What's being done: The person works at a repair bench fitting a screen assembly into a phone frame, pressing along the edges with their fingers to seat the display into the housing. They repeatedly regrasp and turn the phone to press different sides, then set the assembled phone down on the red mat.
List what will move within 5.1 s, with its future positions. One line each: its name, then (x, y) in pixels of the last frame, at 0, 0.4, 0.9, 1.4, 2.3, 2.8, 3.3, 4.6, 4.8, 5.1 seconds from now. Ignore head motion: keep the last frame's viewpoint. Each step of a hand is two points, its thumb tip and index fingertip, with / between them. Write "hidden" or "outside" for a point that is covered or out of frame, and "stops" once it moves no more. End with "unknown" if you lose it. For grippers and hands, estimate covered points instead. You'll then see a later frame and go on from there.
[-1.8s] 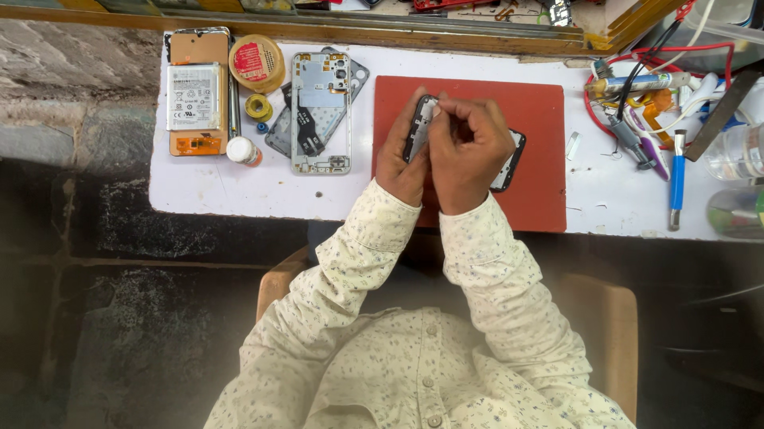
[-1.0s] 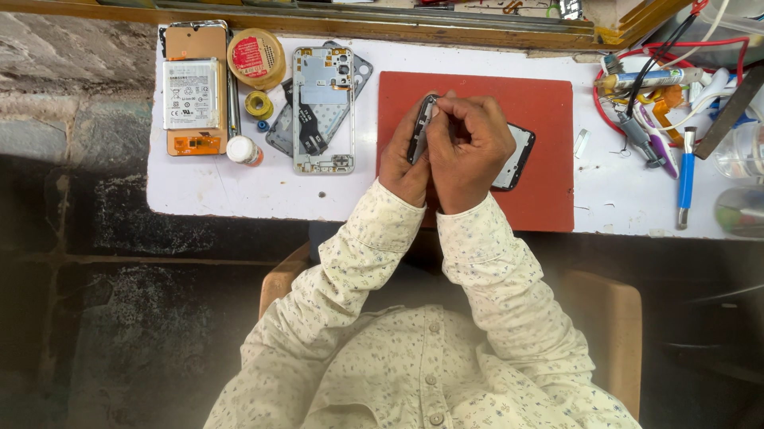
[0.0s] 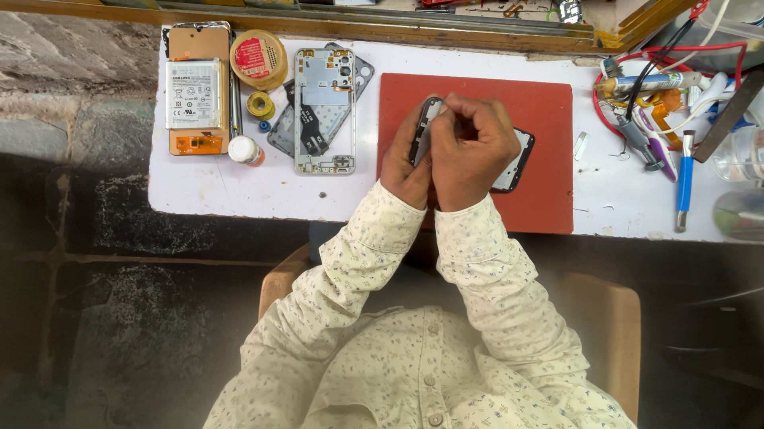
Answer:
left hand: (438, 142)/(431, 100) (439, 142)/(432, 100) (438, 141)/(432, 99) (437, 143)/(431, 101) (423, 150)/(418, 116) stops
right hand: (447, 106)/(448, 101) (444, 107)/(444, 103) (441, 109)/(442, 104) (439, 111)/(440, 105) (438, 135)/(440, 131) (419, 131)/(418, 127) (418, 131)/(419, 127) (420, 130)/(420, 125) (424, 127)/(425, 123) (432, 126)/(432, 120)

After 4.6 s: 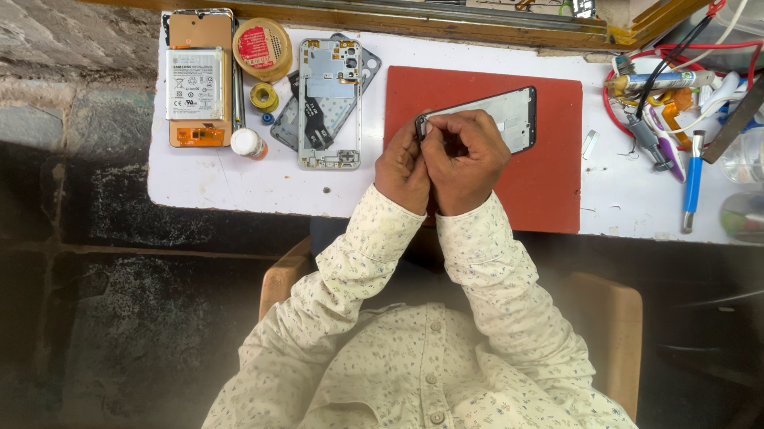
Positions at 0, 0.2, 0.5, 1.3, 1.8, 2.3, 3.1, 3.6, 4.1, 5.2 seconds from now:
right hand: (435, 126)/(435, 122) (439, 123)/(440, 119) (447, 123)/(448, 117) (496, 109)/(496, 106) (542, 95)/(543, 90) (545, 99)/(547, 94) (520, 102)/(522, 97) (449, 125)/(450, 121) (427, 132)/(426, 123) (453, 119)/(453, 115)

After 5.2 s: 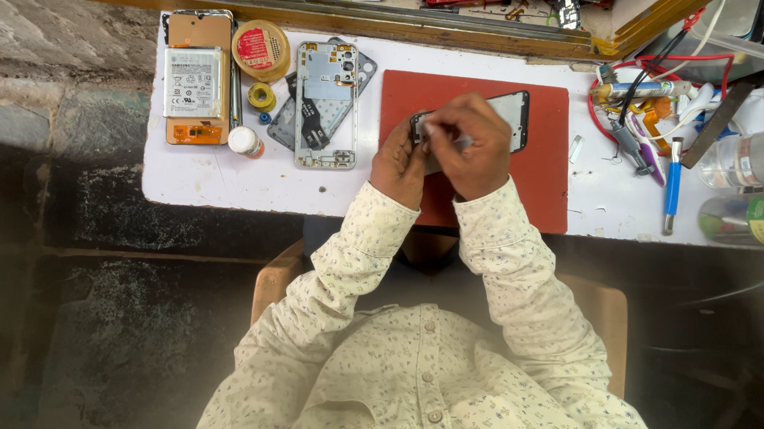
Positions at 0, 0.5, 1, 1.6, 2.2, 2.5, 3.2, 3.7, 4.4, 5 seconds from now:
phone screen assembly with silver back: (470, 132) (488, 137) (512, 152) (503, 155) (497, 159) (496, 159) (507, 158) (502, 161) stops
left hand: (426, 142)/(427, 115) (437, 129)/(428, 107) (452, 119)/(448, 111) (445, 123)/(439, 126) (440, 124)/(433, 128) (440, 125)/(434, 129) (442, 131)/(434, 134) (446, 126)/(440, 122) (441, 127)/(438, 129) (441, 128)/(437, 131)
right hand: (443, 118)/(443, 114) (505, 110)/(511, 108) (529, 128)/(534, 130) (519, 132)/(523, 137) (515, 142)/(514, 143) (514, 143)/(516, 143) (517, 140)/(522, 140) (516, 147)/(520, 146) stops

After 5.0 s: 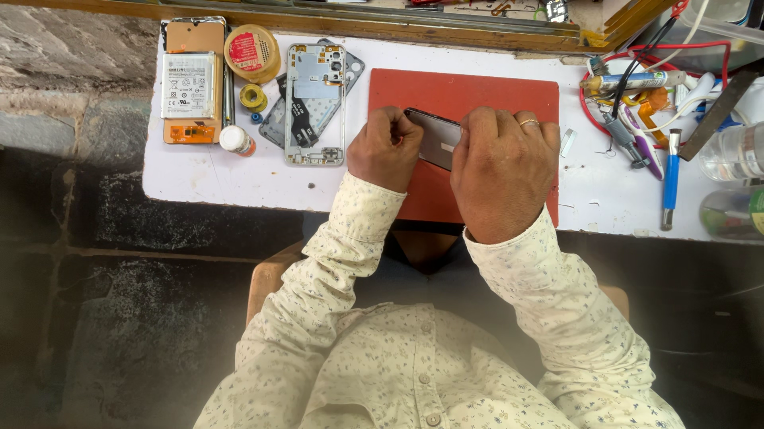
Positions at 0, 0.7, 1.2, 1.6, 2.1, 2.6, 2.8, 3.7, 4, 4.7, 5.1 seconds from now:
phone screen assembly with silver back: (460, 148) (461, 147) (462, 147) (463, 147) (464, 135) (460, 130) (459, 127) (452, 125) stops
left hand: (407, 118)/(400, 121) (405, 123)/(398, 124) (409, 131)/(399, 131) (413, 139)/(402, 138) (381, 95)/(405, 85) (395, 83)/(439, 70) (394, 88)/(433, 72) (397, 90)/(431, 69) stops
right hand: (471, 134)/(471, 133) (472, 131)/(471, 131) (472, 130)/(473, 129) (477, 129)/(476, 127) (485, 115)/(491, 109) (471, 97)/(479, 90) (449, 93)/(454, 86) (428, 86)/(429, 79) (425, 90)/(426, 80) (434, 82)/(434, 76) (427, 87)/(427, 80)

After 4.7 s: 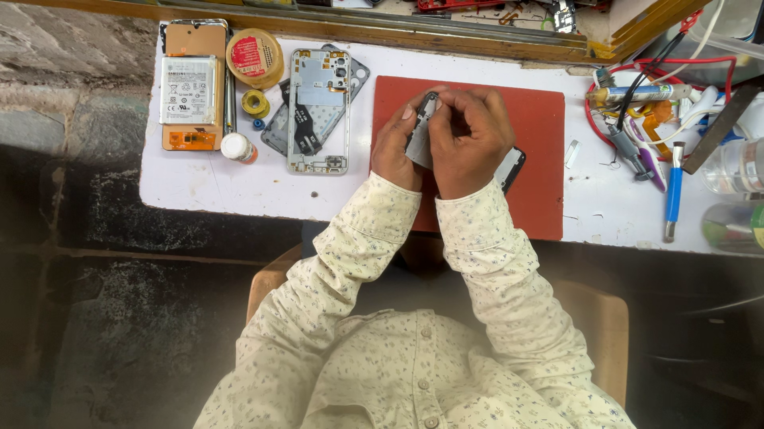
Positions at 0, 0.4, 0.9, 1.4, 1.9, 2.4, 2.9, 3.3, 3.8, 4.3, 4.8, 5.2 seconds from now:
phone screen assembly with silver back: (462, 145) (461, 145) (462, 145) (461, 147) (458, 146) (458, 152) (458, 157) (444, 151) (444, 166) (550, 142) (553, 112) (608, 115)
left hand: (407, 112)/(439, 90) (405, 113)/(437, 91) (406, 112)/(439, 90) (404, 113)/(437, 91) (395, 105)/(436, 92) (365, 111)/(439, 96) (358, 111)/(445, 92) (343, 97)/(435, 86) (356, 88)/(447, 89) (360, 97)/(387, 114) (375, 209)/(367, 215) (383, 237)/(374, 241)
right hand: (444, 103)/(444, 96) (437, 107)/(437, 100) (442, 104)/(443, 97) (440, 106)/(440, 99) (427, 112)/(428, 105) (422, 133)/(422, 127) (415, 163)/(414, 155) (462, 150)/(466, 145) (484, 172)/(486, 166) (571, 147)/(579, 139) (595, 122)/(606, 113) (639, 125)/(646, 125)

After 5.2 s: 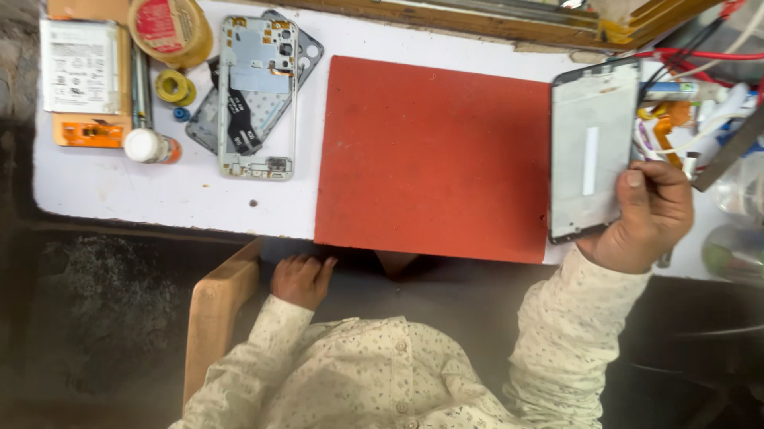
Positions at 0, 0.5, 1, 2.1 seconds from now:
phone screen assembly with silver back: (593, 150) (580, 153) (530, 174) (407, 203)
left hand: (330, 261)/(320, 266) (320, 247)/(320, 230) (315, 259)/(314, 238) (311, 290)/(306, 272)
right hand: (629, 171)/(638, 170) (619, 170)/(625, 172) (573, 182)/(585, 180) (540, 205)/(559, 202)

